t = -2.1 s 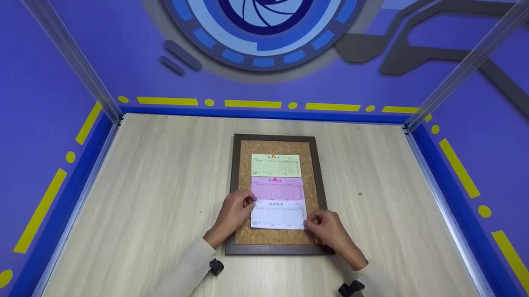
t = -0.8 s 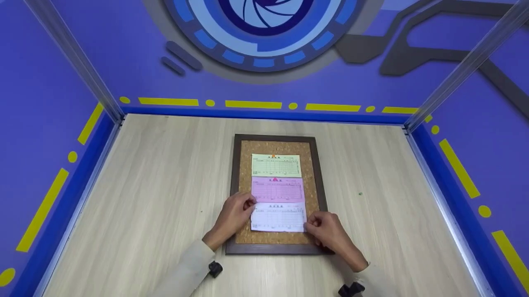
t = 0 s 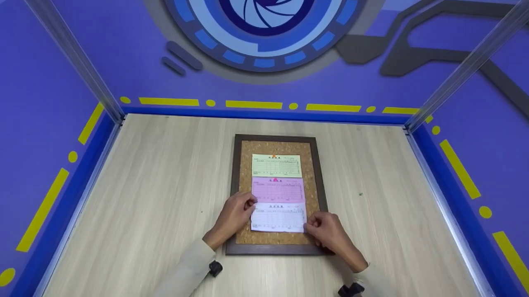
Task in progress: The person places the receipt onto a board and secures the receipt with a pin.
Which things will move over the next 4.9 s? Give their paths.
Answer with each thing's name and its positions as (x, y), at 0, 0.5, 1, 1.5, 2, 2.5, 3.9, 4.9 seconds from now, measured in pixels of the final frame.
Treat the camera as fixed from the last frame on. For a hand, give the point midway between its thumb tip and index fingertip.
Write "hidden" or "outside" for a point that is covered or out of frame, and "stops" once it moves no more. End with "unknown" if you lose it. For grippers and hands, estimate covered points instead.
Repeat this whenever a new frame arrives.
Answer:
left hand: (258, 207) (259, 208) (260, 208) (259, 208) (259, 209) (259, 211) (261, 220) (260, 220)
right hand: (312, 231) (311, 230) (311, 226) (311, 226) (310, 226) (311, 222) (351, 200) (362, 198)

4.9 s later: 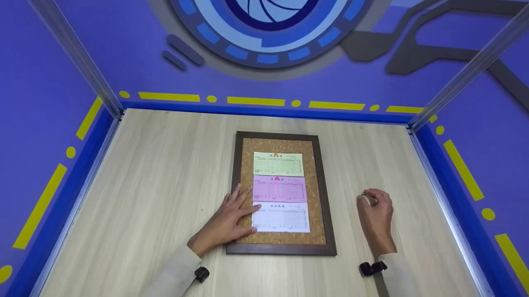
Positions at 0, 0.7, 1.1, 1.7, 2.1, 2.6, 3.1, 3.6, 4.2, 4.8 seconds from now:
small green push pin: (363, 195) hidden hidden hidden hidden hidden hidden hidden (348, 188) (331, 190)
right hand: (364, 198) (366, 198) (365, 198) (365, 198) (365, 199) (366, 199) (368, 199) (362, 197) (349, 191) (332, 193)

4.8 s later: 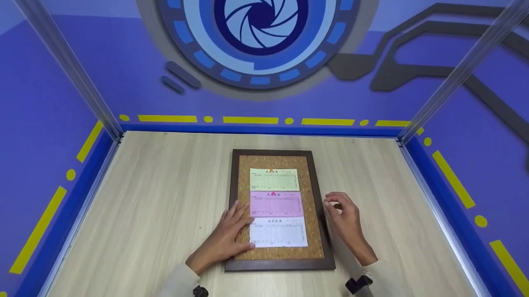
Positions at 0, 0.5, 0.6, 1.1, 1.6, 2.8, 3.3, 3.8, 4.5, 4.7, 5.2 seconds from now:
small green push pin: (326, 202) (312, 206) (309, 207) (300, 209) (292, 211) (279, 216) (277, 218) stops
right hand: (327, 205) (313, 209) (311, 211) (302, 214) (295, 215) (282, 220) stops

